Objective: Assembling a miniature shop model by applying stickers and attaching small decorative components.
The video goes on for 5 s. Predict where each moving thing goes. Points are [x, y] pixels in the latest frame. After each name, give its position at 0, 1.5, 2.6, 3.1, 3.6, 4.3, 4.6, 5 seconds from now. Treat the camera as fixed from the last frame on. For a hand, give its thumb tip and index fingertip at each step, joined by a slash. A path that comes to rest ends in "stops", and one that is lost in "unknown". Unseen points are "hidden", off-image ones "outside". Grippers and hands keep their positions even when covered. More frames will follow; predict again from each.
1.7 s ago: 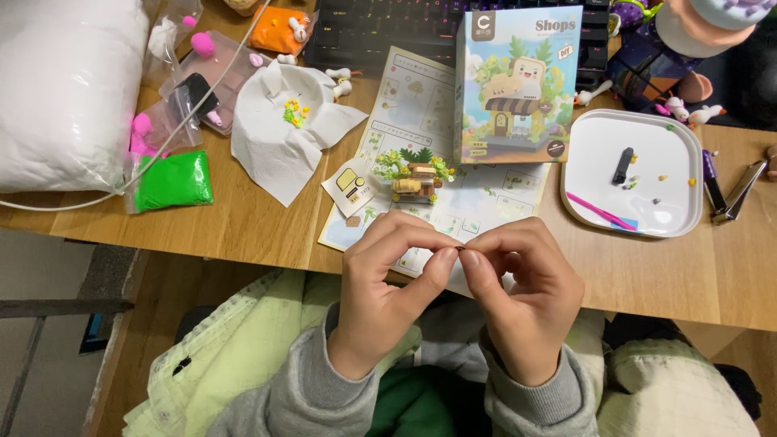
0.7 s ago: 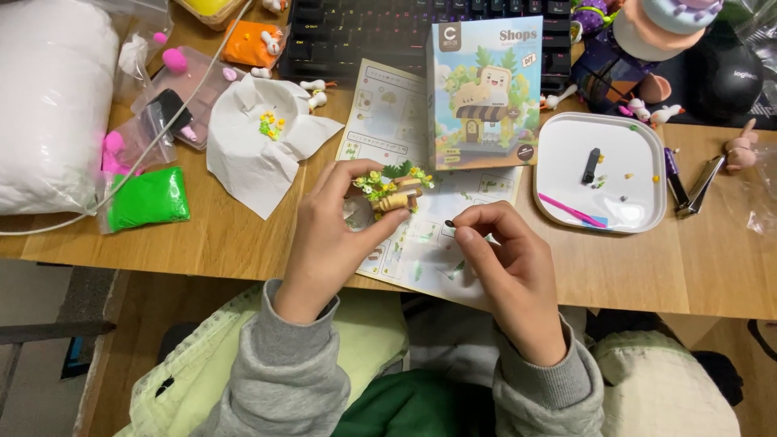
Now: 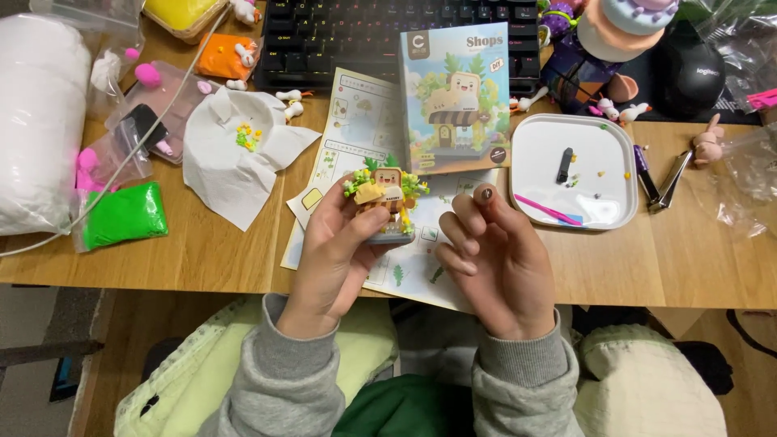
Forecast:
miniature toast shop model: [384, 202] [399, 205] [396, 204] stops
small dark round sign piece: [486, 194] [443, 217] [437, 215] [428, 213] [425, 209] stops
left hand: [385, 210]/[377, 178] [408, 222]/[392, 170] [406, 219]/[392, 169] [402, 216]/[384, 167] [403, 216]/[382, 170] [409, 223]/[381, 171] [409, 225]/[381, 176] [411, 228]/[379, 178]
right hand: [491, 200]/[487, 205] [455, 220]/[451, 219] [449, 213]/[444, 218] [440, 213]/[437, 215] [438, 208]/[438, 209] stops

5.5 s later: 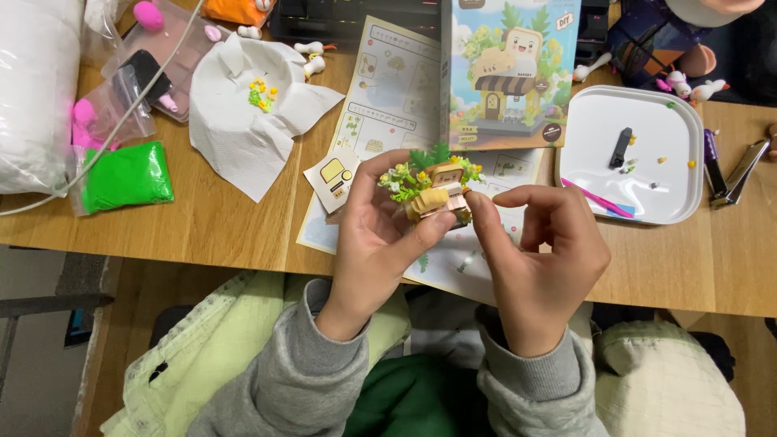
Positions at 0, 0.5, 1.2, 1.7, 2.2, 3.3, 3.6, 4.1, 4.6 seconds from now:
left hand: [448, 219]/[413, 159] [443, 211]/[416, 154] [443, 215]/[417, 156] [445, 216]/[418, 154] [445, 218]/[418, 155] [441, 222]/[430, 147] [428, 225]/[392, 139] [355, 206]/[339, 149] [337, 201]/[327, 146]
right hand: [477, 189]/[502, 205] [484, 199]/[478, 195] [478, 198]/[475, 203] [474, 196]/[473, 204] [476, 197]/[472, 206] [463, 211]/[469, 181] [461, 212]/[468, 187] [461, 196]/[471, 164] [508, 204]/[524, 181]

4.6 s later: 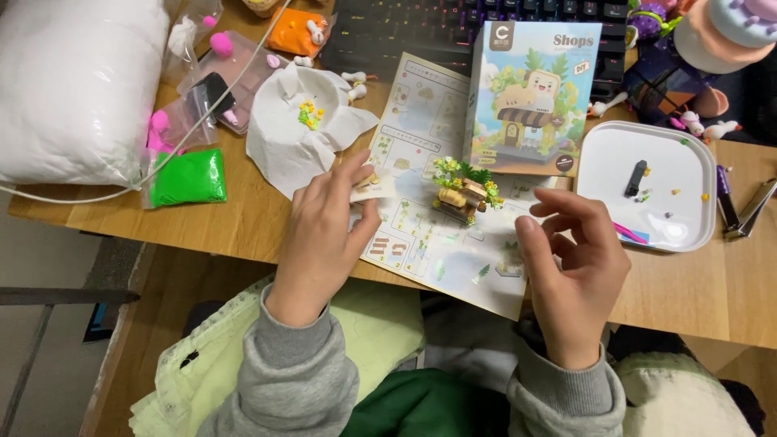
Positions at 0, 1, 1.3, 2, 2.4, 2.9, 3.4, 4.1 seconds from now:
sticker sheet with yellow backing: [370, 185] [499, 223] [472, 267] [449, 275] [437, 267] [433, 276] [434, 301] [435, 302]
left hand: [372, 206]/[368, 158] [453, 237]/[442, 178] [443, 254]/[426, 213] [435, 260]/[437, 248] [438, 263]/[437, 255] [438, 270]/[438, 264] [430, 282]/[441, 275] [429, 285]/[442, 279]
right hand: [527, 216]/[541, 197] [504, 220]/[502, 191] [468, 262]/[475, 229] [443, 262]/[451, 251] [456, 271]/[460, 258] [452, 271]/[454, 271] [449, 281]/[445, 282] [446, 281]/[440, 278]

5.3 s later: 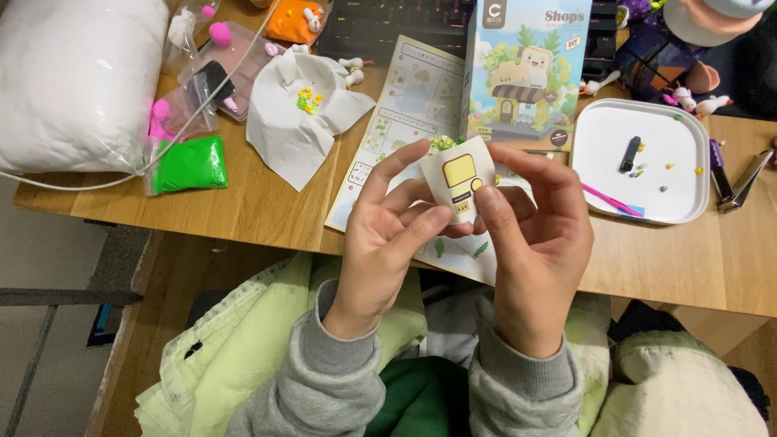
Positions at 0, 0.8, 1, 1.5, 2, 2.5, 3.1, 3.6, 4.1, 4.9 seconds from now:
sticker sheet with yellow backing: [460, 178] [432, 190] [419, 195] [426, 198] [434, 205] [440, 193] [395, 87] [391, 134] stops
tiny sticker: hidden hidden hidden hidden [458, 220] [458, 225] [480, 192] [501, 162] [483, 182] [469, 189]
left hand: [445, 212]/[426, 146] [443, 220]/[408, 157] [437, 219]/[396, 165] [443, 224]/[394, 168] [444, 229]/[403, 177] [437, 231]/[424, 203] [373, 103]/[380, 106] [484, 192]/[490, 167] [471, 193]/[464, 164] [460, 193]/[452, 158]
right hand: [484, 190]/[508, 164] [457, 222]/[463, 206] [460, 222]/[465, 217] [459, 219]/[467, 215] [462, 223]/[468, 217] [466, 221]/[465, 226] [511, 136]/[506, 141] [520, 157]/[519, 160] [492, 183]/[493, 169] [477, 185]/[482, 184]

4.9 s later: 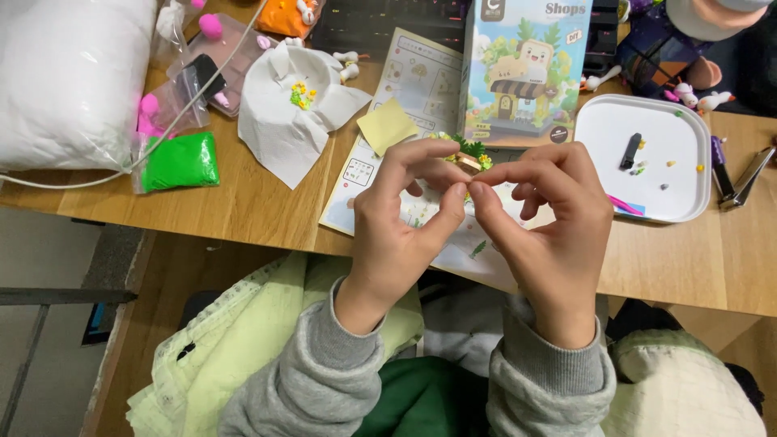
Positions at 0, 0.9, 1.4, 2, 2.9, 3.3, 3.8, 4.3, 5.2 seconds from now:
miniature toast shop model: [465, 160] [465, 160] [464, 167] [480, 166] [467, 162] [467, 157] [465, 161] stops
tiny sticker: [467, 185] hidden hidden hidden [485, 161] stops
left hand: [458, 188]/[450, 152] [443, 210]/[455, 142] [442, 214]/[452, 143] [474, 201]/[452, 134] [476, 164]/[448, 126] [474, 164]/[435, 102] [475, 168]/[436, 112] stops
right hand: [476, 179]/[481, 179] [506, 185]/[512, 174] [472, 198]/[520, 142] [507, 179]/[558, 120] [496, 163]/[491, 163] [495, 158]/[491, 160] stops

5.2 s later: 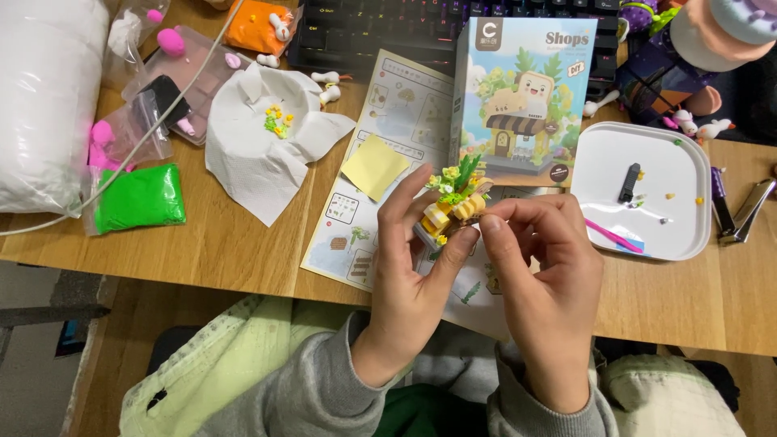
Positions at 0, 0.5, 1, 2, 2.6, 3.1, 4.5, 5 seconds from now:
left hand: [468, 237]/[427, 173] [469, 236]/[425, 175] [465, 236]/[425, 173] [467, 239]/[425, 181] [468, 239]/[423, 181] [466, 241]/[424, 186] [448, 221]/[398, 158] [460, 231]/[402, 170]
right hand: [489, 217]/[486, 218] [488, 217]/[488, 217] [489, 215]/[488, 216] [483, 221]/[490, 218] [483, 219]/[488, 220] [485, 219]/[488, 220] [485, 229]/[498, 210] [477, 214]/[491, 200]

